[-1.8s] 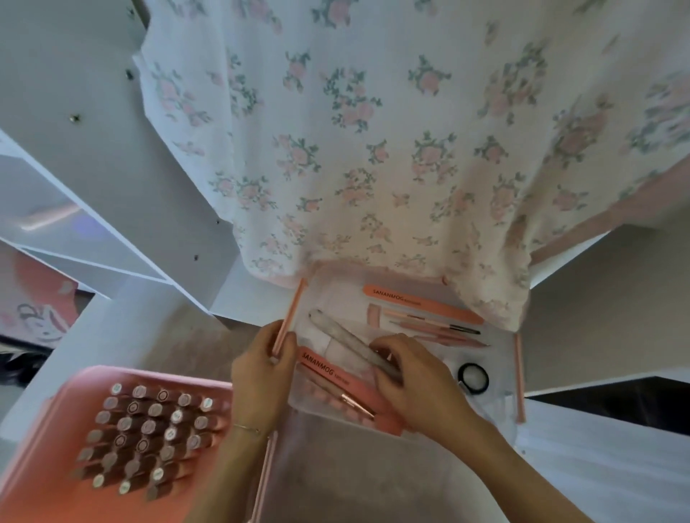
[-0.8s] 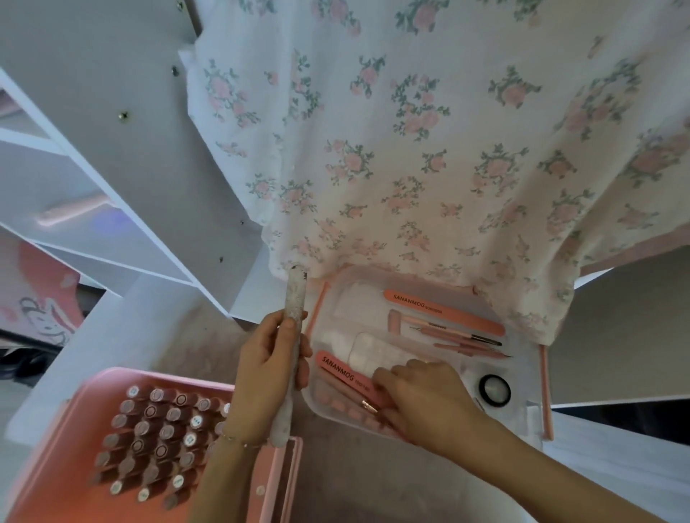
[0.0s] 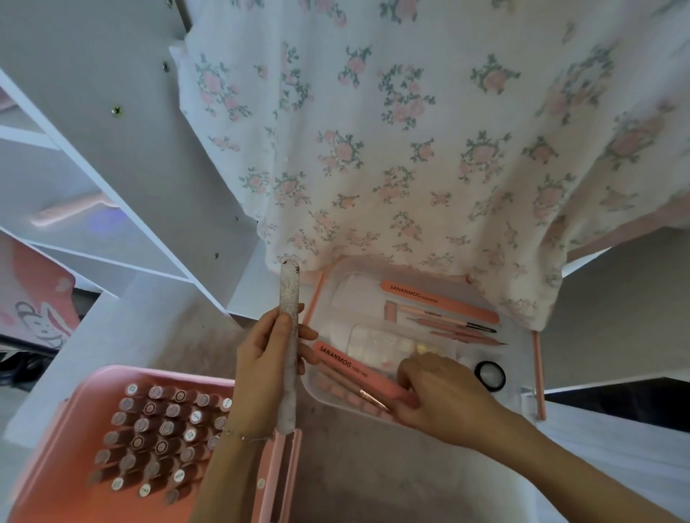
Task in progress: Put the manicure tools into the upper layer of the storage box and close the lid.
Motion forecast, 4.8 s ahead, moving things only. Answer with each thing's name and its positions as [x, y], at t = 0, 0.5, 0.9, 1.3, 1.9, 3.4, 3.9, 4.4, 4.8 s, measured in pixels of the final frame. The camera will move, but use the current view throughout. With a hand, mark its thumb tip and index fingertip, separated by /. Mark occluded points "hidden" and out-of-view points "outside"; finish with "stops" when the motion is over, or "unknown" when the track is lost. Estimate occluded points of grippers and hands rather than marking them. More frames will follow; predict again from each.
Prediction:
grey nail file: [288, 347] [314, 334] [314, 330] [324, 335] [308, 335] [314, 336] [309, 341] stops
coral pink nail buffer: [364, 374] [361, 312] [339, 312] [334, 329] [325, 336] [348, 289] [329, 302] [326, 298] [329, 308]
peach and white nail buffer: [439, 302] [439, 302] [439, 302] [439, 302] [426, 320] [358, 289] [329, 319] [320, 320] [313, 327]
left hand: [285, 313]/[307, 307] [316, 302]/[321, 301] [301, 290]/[329, 284] [313, 301]/[330, 285] [301, 297]/[316, 289] [307, 302]/[315, 282] [322, 300]/[322, 300] [310, 302]/[314, 296] [292, 299]/[295, 284]
right hand: [388, 389]/[400, 378] [374, 336]/[365, 349] [354, 360]/[359, 351] [358, 360]/[354, 339] [421, 307]/[416, 297] [362, 328]/[361, 300] [349, 347]/[341, 301] [352, 323]/[340, 325] [363, 323]/[351, 317]

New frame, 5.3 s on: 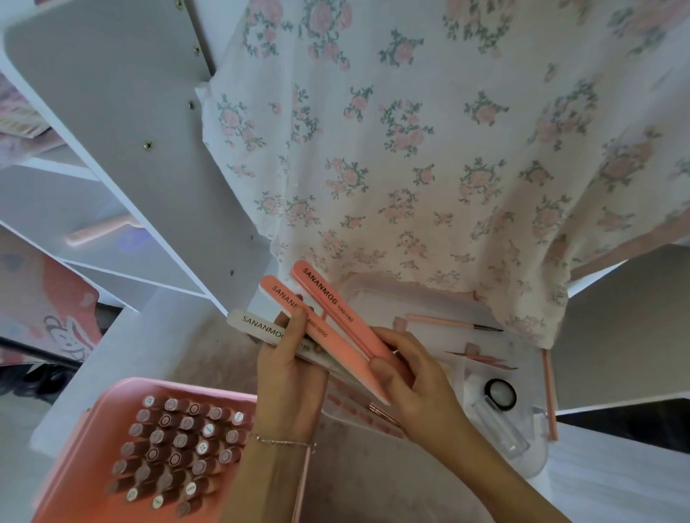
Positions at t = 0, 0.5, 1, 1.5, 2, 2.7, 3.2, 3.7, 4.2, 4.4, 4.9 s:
grey nail file: [302, 348] [312, 339] [318, 341] [324, 339] [320, 324] [317, 331] [342, 328] hidden hidden hidden hidden
coral pink nail buffer: [348, 317] [333, 322] [332, 323] [338, 323] [327, 306] [322, 313] [356, 313] [453, 298] [432, 310] [419, 311] [414, 307]
peach and white nail buffer: [322, 333] [328, 331] [326, 330] [331, 331] [324, 316] [320, 321] [352, 319] [449, 303] hidden hidden hidden
left hand: [306, 308]/[314, 298] [313, 307]/[314, 277] [304, 308]/[313, 286] [321, 316]/[332, 292] [323, 302]/[328, 285] [318, 313]/[328, 301] [352, 315]/[359, 297] [449, 348]/[441, 305] [447, 355]/[440, 344] [431, 350]/[423, 342] [395, 312]/[393, 308]
right hand: [369, 358]/[361, 331] [366, 351]/[355, 322] [362, 366]/[357, 330] [362, 361]/[356, 323] [387, 321]/[363, 324] [389, 338]/[380, 320] [382, 371]/[373, 347] [489, 338]/[479, 330] [473, 324]/[469, 320] [453, 321]/[451, 314] [454, 319]/[456, 307]

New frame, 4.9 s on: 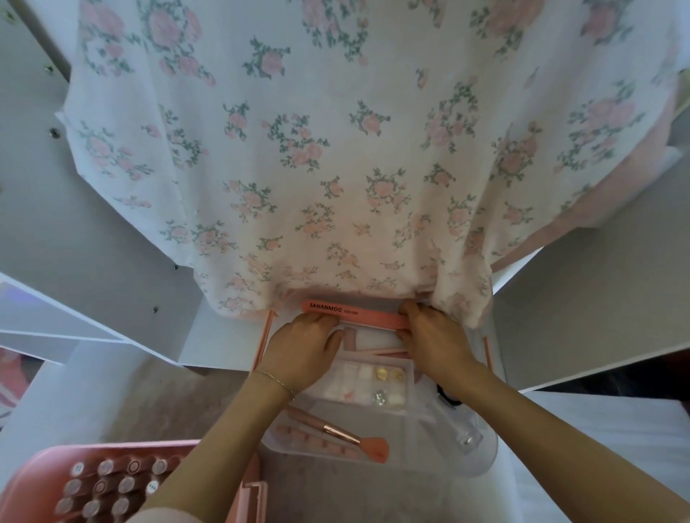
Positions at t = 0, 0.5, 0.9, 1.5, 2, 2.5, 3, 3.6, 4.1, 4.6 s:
fluffy orange brush with rose gold handle: [336, 431] [336, 431] [336, 431] [336, 431] [336, 431] [336, 431] [339, 439] [336, 334] [369, 330] [352, 328]
thin pink nail art brush: hidden hidden hidden [384, 360] [389, 354] [391, 334] [394, 333] [416, 292] [439, 301] [416, 306]
left hand: [339, 325]/[340, 319] [340, 325]/[340, 319] [341, 324]/[342, 314] [348, 342]/[346, 337] [347, 344]/[342, 327] [345, 394]/[344, 360] [341, 421]/[340, 415] [330, 334]/[343, 329] [353, 345]/[357, 337] [336, 344]/[330, 327]
right hand: [401, 321]/[402, 308] [383, 332]/[384, 346] [390, 326]/[381, 328] [397, 347]/[401, 362] [390, 350]/[409, 371] [395, 340]/[396, 350] [398, 341]/[397, 348] [414, 309]/[398, 305] [438, 320]/[423, 317] [425, 318]/[404, 314]

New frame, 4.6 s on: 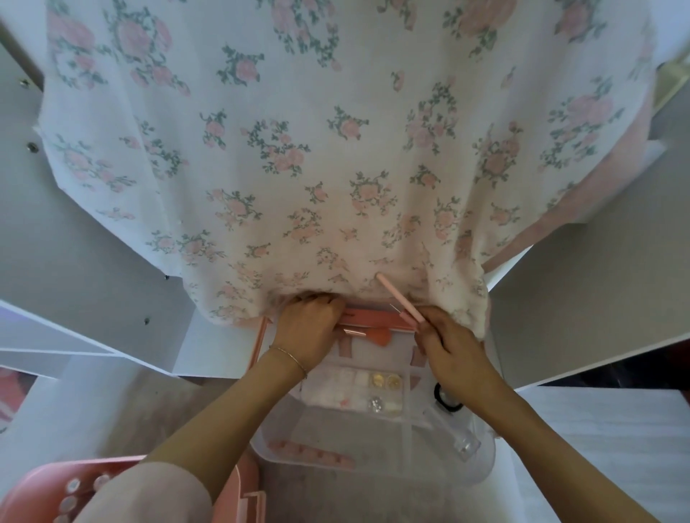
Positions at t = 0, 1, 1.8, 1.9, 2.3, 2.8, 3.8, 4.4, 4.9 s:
thin pink nail art brush: [410, 307] [345, 339] [336, 339] stops
pink cuticle pusher: hidden hidden [407, 333] [406, 330] [371, 340] [348, 335] hidden hidden hidden
pink tweezers: hidden hidden hidden hidden hidden hidden hidden [387, 317] [349, 333]
left hand: [331, 348]/[324, 331] [321, 324]/[329, 319] [289, 357]/[300, 338] [291, 356]/[301, 338] [359, 319]/[365, 324] [318, 324]/[325, 322] [322, 332]/[320, 327] [322, 315]/[322, 308] [330, 323]/[332, 324]
right hand: [418, 320]/[397, 316] [382, 333]/[374, 323] [409, 324]/[399, 325] [411, 322]/[398, 324] [375, 337]/[386, 338] [377, 334]/[372, 339] [406, 315]/[406, 328] [380, 312]/[368, 308] [355, 338]/[354, 332]

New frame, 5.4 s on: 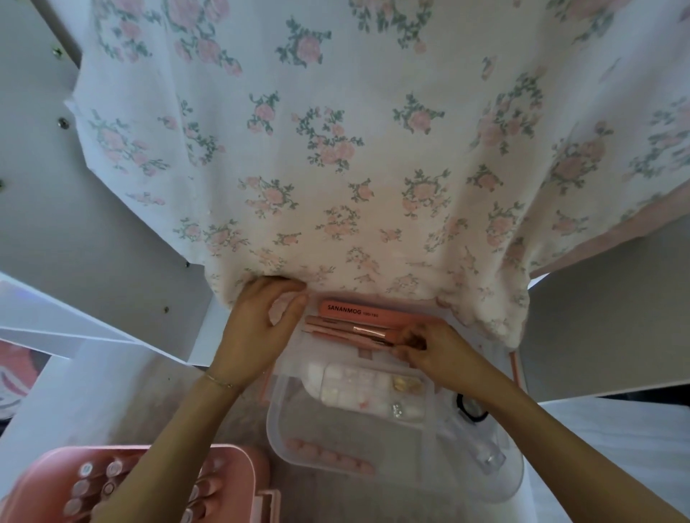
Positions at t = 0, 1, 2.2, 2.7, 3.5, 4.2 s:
pink tweezers: [361, 342] [336, 350] stops
pink toe separator: [330, 456] [330, 456] [330, 456] [330, 456] [358, 426] [377, 382]
left hand: [301, 295]/[306, 284] [294, 301]/[304, 296] [292, 302]/[305, 303] [279, 320]/[291, 312] [266, 336]/[282, 335] [268, 335]/[282, 333]
right hand: [386, 346]/[396, 355] [344, 338]/[357, 330] [337, 337]/[359, 329] [343, 401]/[341, 387] [362, 436]/[345, 422] [389, 424]/[384, 392]

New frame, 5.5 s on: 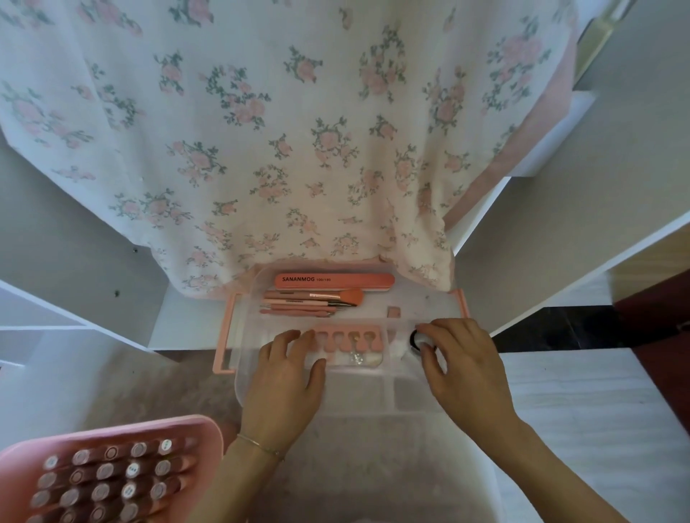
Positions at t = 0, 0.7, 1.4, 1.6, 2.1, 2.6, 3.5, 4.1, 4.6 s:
coral pink nail buffer: [333, 280] [333, 280] [333, 280] [333, 280] [333, 280] [333, 280] [270, 328] [132, 387] [93, 436]
fluffy orange brush with rose gold handle: [318, 295] [318, 295] [318, 295] [318, 295] [318, 295] [318, 295] [250, 348] [112, 408] [72, 457]
thin pink nail art brush: [308, 302] [308, 302] [308, 302] [308, 302] [308, 302] [308, 302] [241, 356] [103, 418] [60, 469]
pink cuticle pusher: [299, 308] [299, 308] [299, 308] [299, 308] [299, 308] [299, 308] [228, 368] [83, 431] [40, 483]
pink tweezers: [295, 313] [295, 313] [295, 313] [295, 313] [295, 313] [295, 313] [225, 376] [64, 446] [13, 502]
pink toe separator: [347, 339] [347, 339] [347, 339] [347, 339] [347, 339] [347, 339] [284, 408] [83, 513] outside
small round black-rimmed jar: [423, 342] [422, 336] [421, 355] [430, 384] [426, 394] [426, 394] [383, 458] outside outside
small clear bottle: hidden [404, 382] [404, 383] [404, 383] [404, 383] [404, 383] [352, 455] outside outside
clear storage tray with pink latches: [347, 338] [347, 338] [347, 338] [347, 338] [347, 338] [348, 340] [291, 407] [128, 491] outside
left hand: [320, 356]/[312, 324] [348, 339]/[334, 306] [340, 334]/[337, 305] [338, 337]/[337, 306] [335, 341]/[335, 311] [245, 329]/[223, 301] [123, 430]/[144, 430] outside outside
right hand: [424, 344]/[421, 334] [401, 353]/[400, 354] [424, 352]/[407, 345] [427, 368]/[403, 359] [433, 358]/[419, 343] [461, 330]/[462, 310] [404, 379]/[396, 367] [256, 467]/[259, 437] outside/[203, 505]

